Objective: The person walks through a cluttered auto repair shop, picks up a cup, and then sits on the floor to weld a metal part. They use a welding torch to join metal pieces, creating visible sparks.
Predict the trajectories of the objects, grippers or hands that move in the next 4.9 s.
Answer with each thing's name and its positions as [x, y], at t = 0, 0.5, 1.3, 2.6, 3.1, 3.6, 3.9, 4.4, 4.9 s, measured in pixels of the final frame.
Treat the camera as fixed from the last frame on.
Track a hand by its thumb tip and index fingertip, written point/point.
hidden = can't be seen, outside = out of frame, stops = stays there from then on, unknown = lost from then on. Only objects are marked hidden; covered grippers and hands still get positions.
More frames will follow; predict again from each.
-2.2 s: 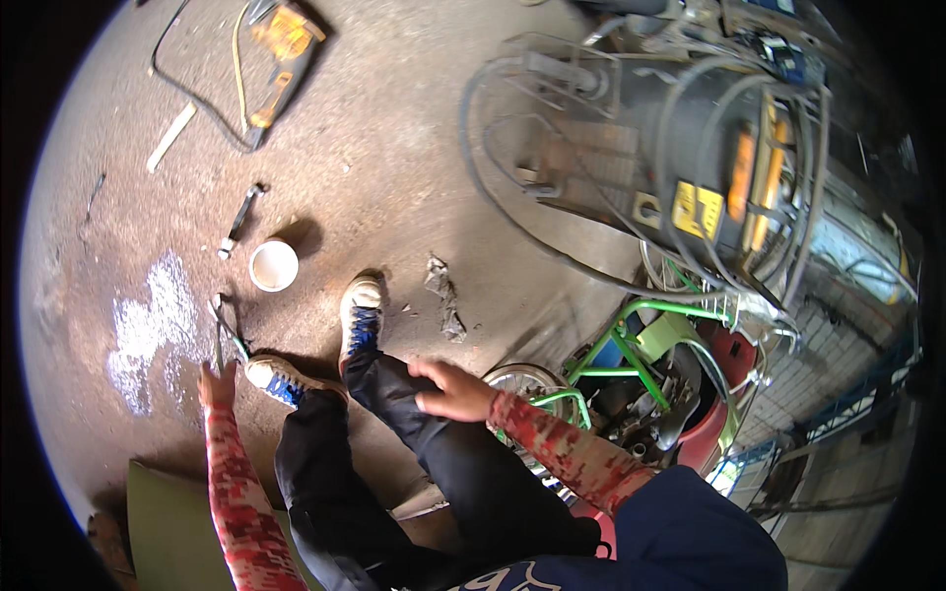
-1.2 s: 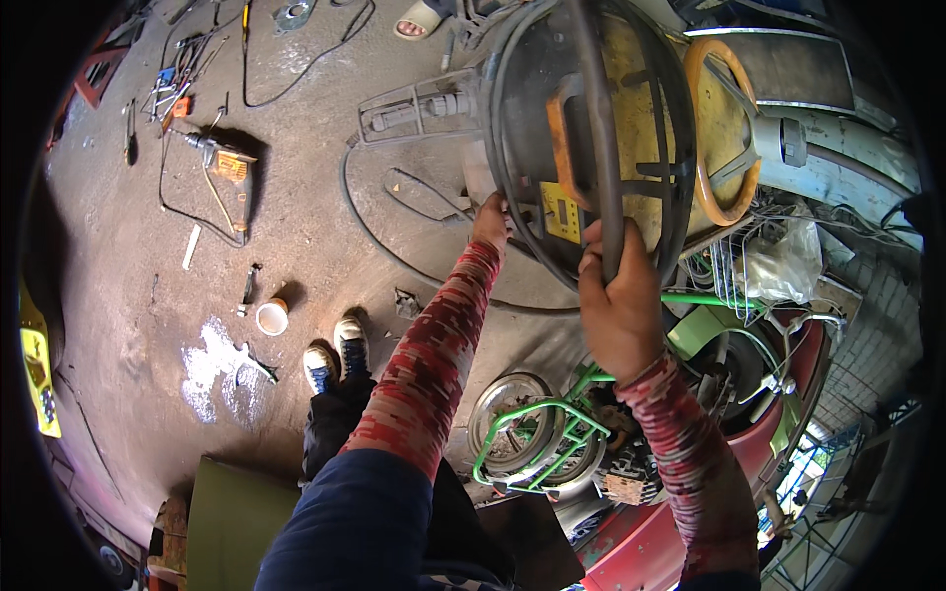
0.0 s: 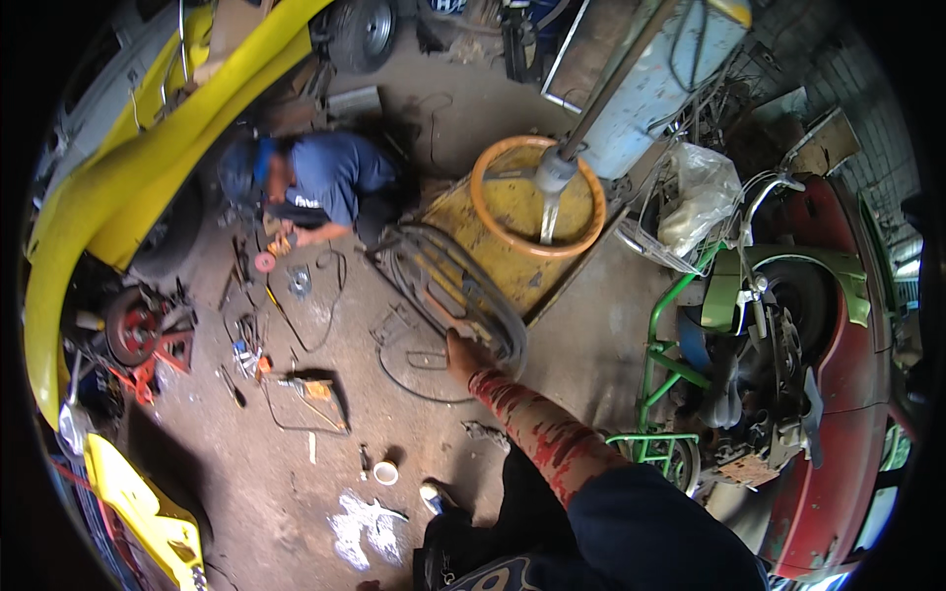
left hand: [385, 536]/[392, 542] [431, 404]/[437, 415] [447, 351]/[455, 361] [533, 396]/[533, 404] [546, 422]/[555, 422] [503, 465]/[510, 462] [542, 528]/[549, 527] [608, 525]/[610, 523] [508, 432]/[486, 428]
right hand: [447, 351]/[453, 341] [612, 197]/[614, 190] outside outside unknown

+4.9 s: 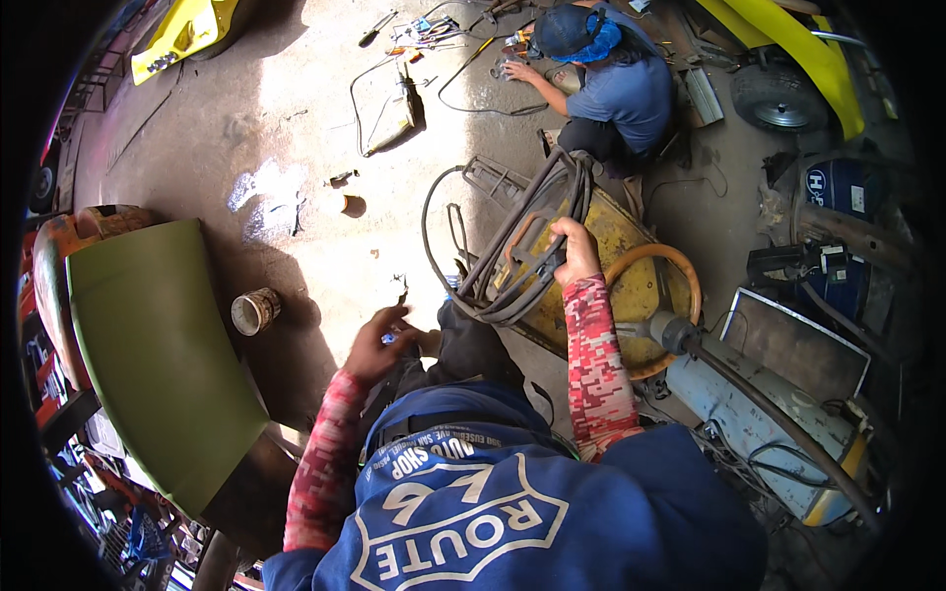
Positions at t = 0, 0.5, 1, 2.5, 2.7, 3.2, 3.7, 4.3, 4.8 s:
welding torch with coiled black hose: [532, 244] [534, 196] [460, 202] [150, 414] [158, 396] [211, 360] [284, 363] [290, 346] [285, 335]
welding ground clamp with cable: hidden hidden [430, 136] [219, 395] [197, 414] [136, 434] [220, 408] [178, 364] [123, 322]
left hand: [411, 337]/[409, 313] [531, 259]/[523, 256] [454, 315]/[443, 306] [212, 401]/[210, 402] [194, 418]/[194, 417] [165, 454]/[168, 442] [208, 409]/[234, 412] [175, 385]/[192, 391] [121, 340]/[134, 336]
right hand: [555, 221]/[554, 228] [537, 173]/[533, 174] [496, 144]/[487, 135] [179, 420]/[184, 411] [181, 389]/[187, 377] [247, 339]/[256, 337] [313, 333]/[325, 338] [319, 332]/[331, 337] [316, 348]/[325, 358]

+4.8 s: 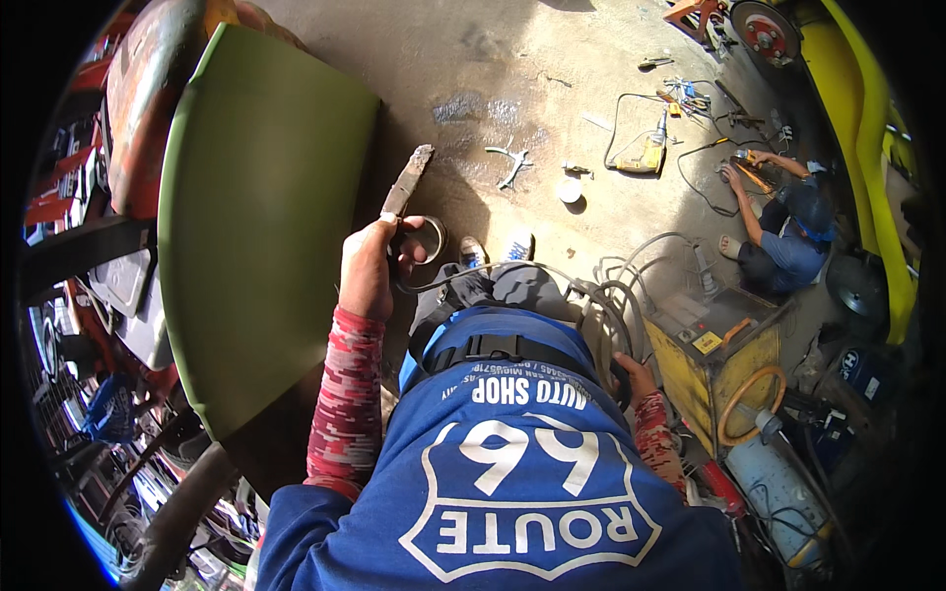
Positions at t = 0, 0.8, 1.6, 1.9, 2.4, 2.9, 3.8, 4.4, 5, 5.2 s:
welding torch with coiled black hose: [609, 332] [679, 144] [599, 144] [529, 160] [492, 179] [450, 183] [463, 185] stops
welding ground clamp with cable: [405, 189] outside outside outside [591, 85] [554, 106] [565, 112] stops
metal door latch and handle part: [575, 168] [575, 168] [575, 168] [575, 168] [575, 168] [575, 168] [575, 168] [575, 171] [549, 149] [544, 143]
left hand: [388, 216]/[418, 225] outside outside outside [589, 81]/[577, 78] [544, 105]/[540, 98] [566, 159]/[573, 162] [572, 165]/[579, 177] [548, 144]/[555, 152] [541, 135]/[551, 144]
right hand: [617, 353]/[619, 364] [705, 175]/[711, 180] [590, 158]/[600, 170] [518, 186]/[533, 194] [464, 192]/[471, 194] [411, 189]/[417, 187] [520, 156]/[518, 159] [516, 146]/[518, 151] [534, 145]/[539, 156] [534, 137]/[542, 149]

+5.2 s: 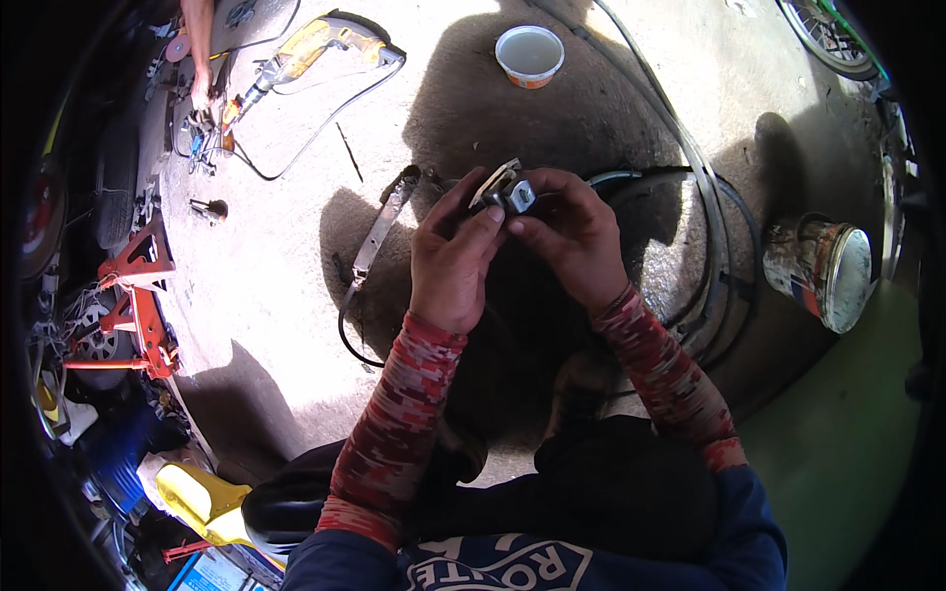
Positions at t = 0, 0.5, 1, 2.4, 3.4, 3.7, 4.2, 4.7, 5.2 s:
metal door latch and handle part: [503, 189] [511, 219] [505, 241] [522, 244] [585, 203] [549, 225] [500, 287] [506, 307] [476, 255]
left hand: [492, 215]/[484, 172] [482, 281]/[481, 205] [481, 311]/[480, 298] [527, 378]/[514, 318] [555, 341]/[567, 266] [545, 323]/[556, 284] [506, 315]/[518, 290] [498, 316]/[515, 300] [481, 296]/[487, 263]
right hand: [514, 226]/[524, 179] [511, 248]/[514, 193] [534, 239]/[494, 207] [599, 264]/[502, 225] [688, 222]/[562, 187] [628, 305]/[535, 182] [508, 395]/[493, 237] [517, 326]/[493, 277] [574, 233]/[537, 181]

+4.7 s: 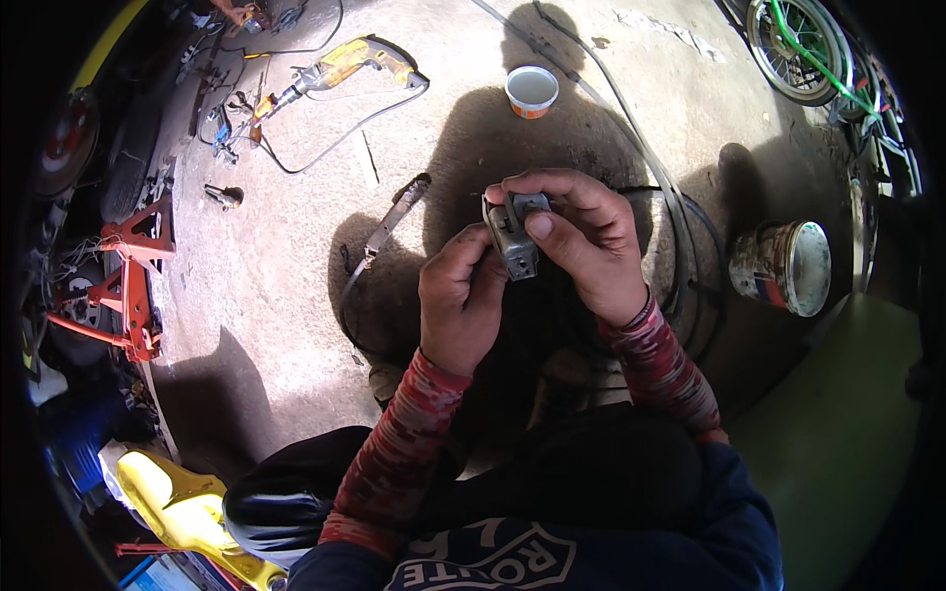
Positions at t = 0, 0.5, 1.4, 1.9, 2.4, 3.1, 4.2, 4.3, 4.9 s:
welding ground clamp with cable: [396, 214] [396, 214] [396, 214] [396, 214] [395, 216] [472, 261] [488, 245] [492, 243] [479, 251]
metal door latch and handle part: [513, 230] [487, 213] [623, 155] [645, 156] [627, 156] [619, 157] [569, 196] [584, 191] [566, 210]
left hand: [504, 246]/[518, 235] [489, 242]/[495, 218] [549, 259]/[536, 257] [597, 339]/[576, 328] [406, 243]/[376, 235] [464, 302]/[446, 252] [465, 280]/[454, 223] [464, 282]/[454, 222] [454, 288]/[442, 238]
right hand: [526, 222]/[511, 184] [563, 180]/[537, 155] [596, 187]/[599, 181] [612, 181]/[611, 167] [600, 189]/[595, 176] [590, 185]/[586, 169] [564, 217]/[557, 202] [572, 214]/[568, 197] [551, 229]/[540, 219]

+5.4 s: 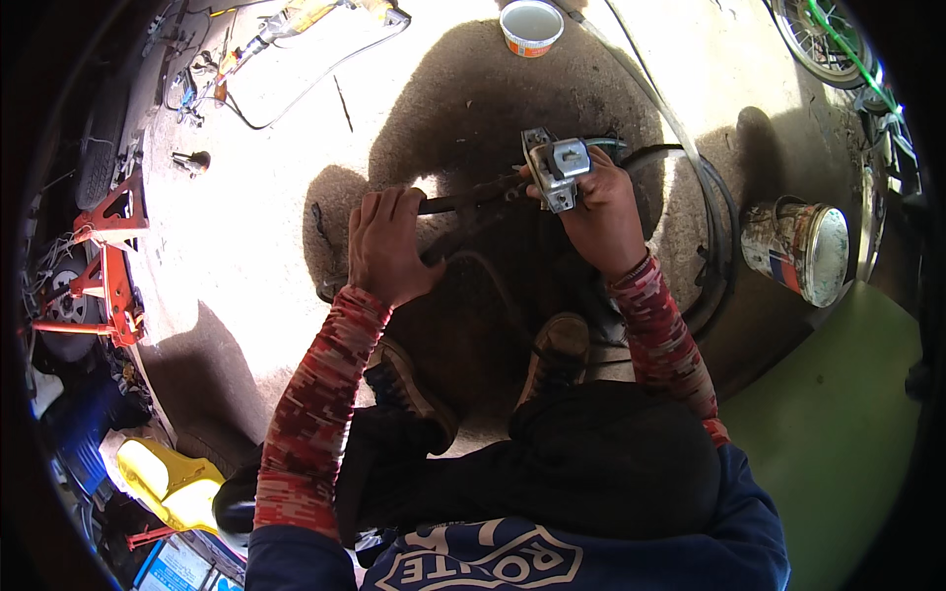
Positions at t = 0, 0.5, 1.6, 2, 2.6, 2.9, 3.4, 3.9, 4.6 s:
welding ground clamp with cable: [461, 211] [444, 225] [455, 224] [453, 241] [459, 239] [455, 237] [460, 226] [442, 183] [442, 143]
metal door latch and handle part: [554, 167] [572, 150] [573, 154] [576, 155] [590, 154] [588, 154] [560, 154] [503, 145] [477, 128]
left hand: [438, 252]/[421, 197] [424, 265]/[400, 204] [432, 277]/[402, 213] [431, 283]/[413, 230] [435, 278]/[418, 231] [437, 275]/[420, 230] [437, 269]/[421, 222] [419, 214]/[409, 160] [457, 126]/[457, 105]
right hand: [543, 186]/[531, 174] [557, 174]/[550, 159] [555, 182]/[550, 166] [553, 185]/[546, 168] [558, 180]/[549, 166] [555, 178]/[550, 167] [532, 180]/[528, 171] [515, 153]/[497, 142] [494, 137]/[483, 130]

